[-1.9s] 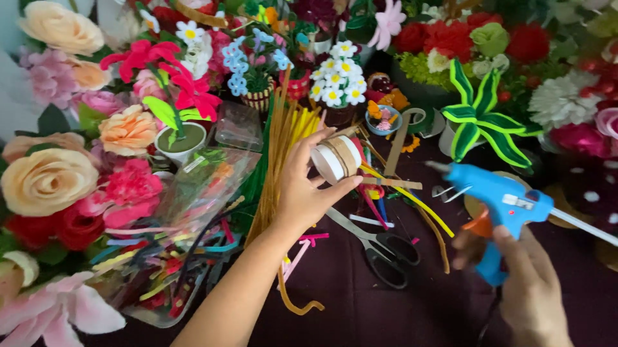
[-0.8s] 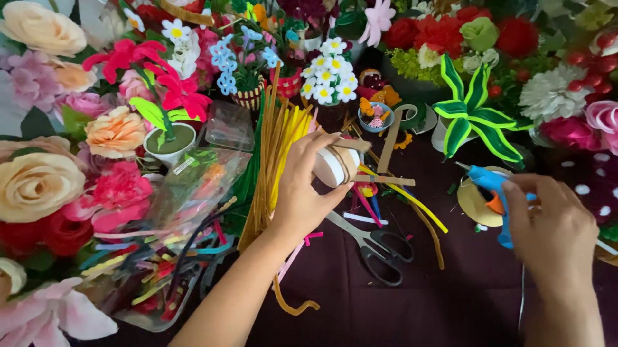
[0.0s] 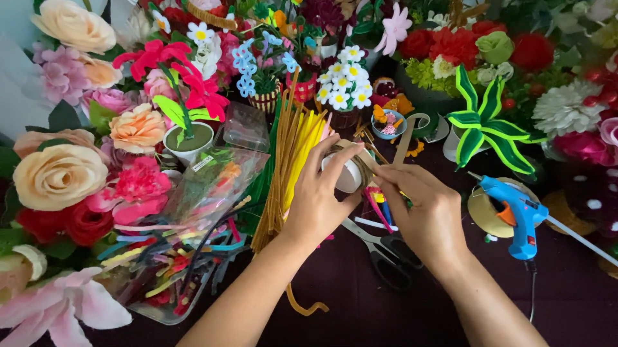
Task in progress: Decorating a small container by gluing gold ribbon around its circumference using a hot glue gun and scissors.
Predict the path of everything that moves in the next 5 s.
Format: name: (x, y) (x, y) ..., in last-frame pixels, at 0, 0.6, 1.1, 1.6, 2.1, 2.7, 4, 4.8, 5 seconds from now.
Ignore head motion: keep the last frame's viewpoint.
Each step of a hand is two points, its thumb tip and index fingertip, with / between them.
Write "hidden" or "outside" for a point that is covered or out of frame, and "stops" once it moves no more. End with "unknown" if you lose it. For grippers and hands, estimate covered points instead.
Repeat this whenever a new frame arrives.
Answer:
small white container wrapped with gold ribbon: (348, 169) (349, 167) (348, 168) (347, 170) (357, 179) (366, 185) (343, 160) (341, 158) (347, 163)
blue hot glue gun: (517, 207) (517, 207) (517, 207) (517, 207) (517, 207) (517, 207) (519, 204) (434, 184) (432, 186)
left hand: (360, 191)/(363, 145) (362, 192)/(358, 143) (363, 190)/(352, 139) (367, 190)/(348, 135) (374, 185)/(346, 142) (361, 209)/(380, 147) (358, 186)/(339, 128) (343, 178)/(338, 131) (347, 181)/(349, 136)
right hand: (379, 176)/(374, 172) (375, 178)/(371, 174) (385, 177)/(369, 172) (376, 197)/(363, 164) (361, 200)/(365, 158) (368, 207)/(376, 159) (530, 223)/(511, 234) (436, 211)/(440, 189) (431, 215)/(438, 188)

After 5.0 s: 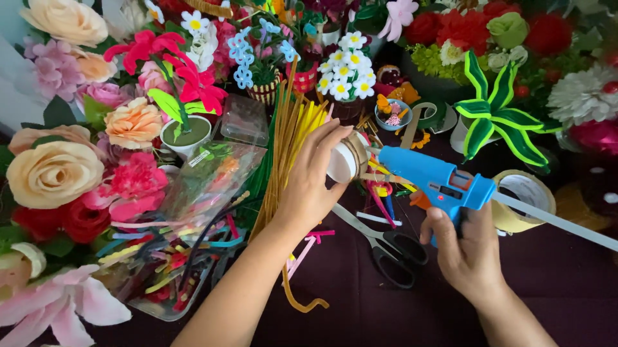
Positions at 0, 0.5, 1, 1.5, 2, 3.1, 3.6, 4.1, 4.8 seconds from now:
blue hot glue gun: (436, 182) (439, 181) (440, 185) (439, 187) (440, 190) (435, 192) (435, 195) (435, 193) (430, 197)
left hand: (348, 175)/(349, 128) (344, 180)/(360, 138) (340, 180)/(360, 138) (341, 179)/(358, 137) (345, 176)/(355, 134) (346, 174)/(346, 128) (352, 174)/(340, 124) (354, 174)/(339, 124) (362, 176)/(332, 120)
right hand: (436, 212)/(444, 184) (436, 211)/(447, 183) (436, 214)/(446, 186) (438, 214)/(444, 186) (437, 217)/(447, 188) (432, 221)/(439, 194) (431, 225)/(440, 192) (430, 223)/(438, 193) (427, 227)/(432, 200)

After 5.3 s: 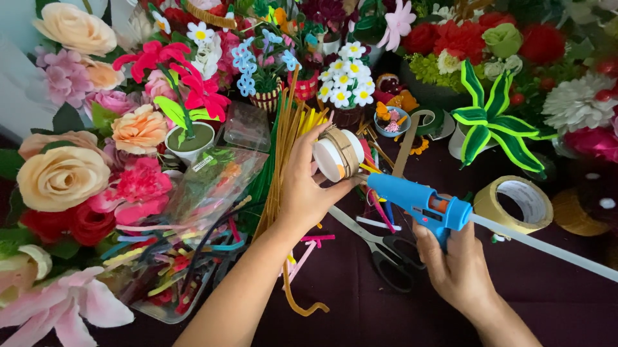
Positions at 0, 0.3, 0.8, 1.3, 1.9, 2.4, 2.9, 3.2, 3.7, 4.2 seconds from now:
small white container wrapped with gold ribbon: (338, 154) (338, 154) (341, 155) (338, 152) (333, 149) (330, 147) (331, 149) (326, 146) (332, 150) (338, 153)
blue hot glue gun: (421, 203) (422, 203) (428, 196) (571, 221) (521, 204) stops
short gold ribbon strip: hidden hidden hidden hidden hidden hidden hidden (375, 132) (382, 124) (398, 114)
long gold ribbon strip: hidden hidden hidden (395, 185) (395, 185) (395, 185) (381, 180) (370, 187) stops
left hand: (362, 178)/(331, 126) (362, 178)/(330, 126) (363, 181)/(332, 127) (361, 179)/(330, 126) (357, 174)/(322, 123) (355, 172)/(317, 119) (352, 170)/(318, 116) (350, 170)/(311, 119) (351, 171)/(319, 119) (352, 173)/(329, 122)
right hand: (420, 233)/(431, 204) (422, 232)/(430, 205) (427, 226)/(432, 200) (570, 249)/(551, 273) (527, 210)/(548, 224) (388, 180)/(380, 174) (356, 176)/(354, 170) (372, 147)/(375, 145) (386, 140)/(382, 121) (402, 123)/(404, 114)

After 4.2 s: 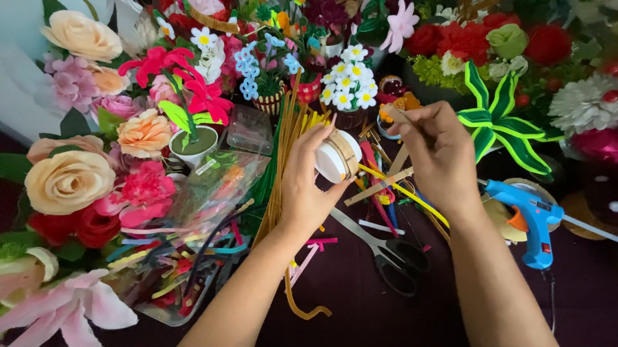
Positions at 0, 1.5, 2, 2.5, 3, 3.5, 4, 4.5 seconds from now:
short gold ribbon strip: (398, 118) (377, 147) (365, 138) (343, 151) (342, 152) stops
left hand: (353, 177)/(329, 126) (334, 167)/(319, 130) (337, 170)/(325, 132) (337, 173)/(327, 135) (337, 171)/(329, 136) (337, 173)/(340, 143) (338, 169)/(330, 138) (344, 170)/(327, 135)
right hand: (402, 126)/(404, 117) (384, 151)/(384, 144) (376, 147)/(374, 131) (356, 161)/(352, 152) (355, 160)/(348, 149) (357, 163)/(351, 150) (359, 167)/(349, 160) (356, 168)/(347, 161)

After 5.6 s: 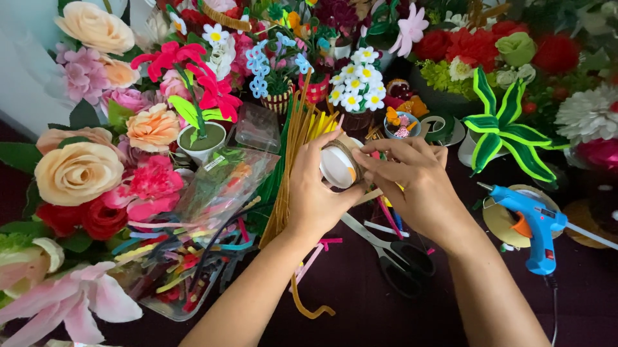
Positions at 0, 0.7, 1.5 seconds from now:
left hand: (367, 179)/(338, 131) (368, 187)/(342, 134) (345, 170)/(337, 126)
right hand: (369, 172)/(359, 165) (363, 175)/(354, 159) (360, 174)/(359, 142)

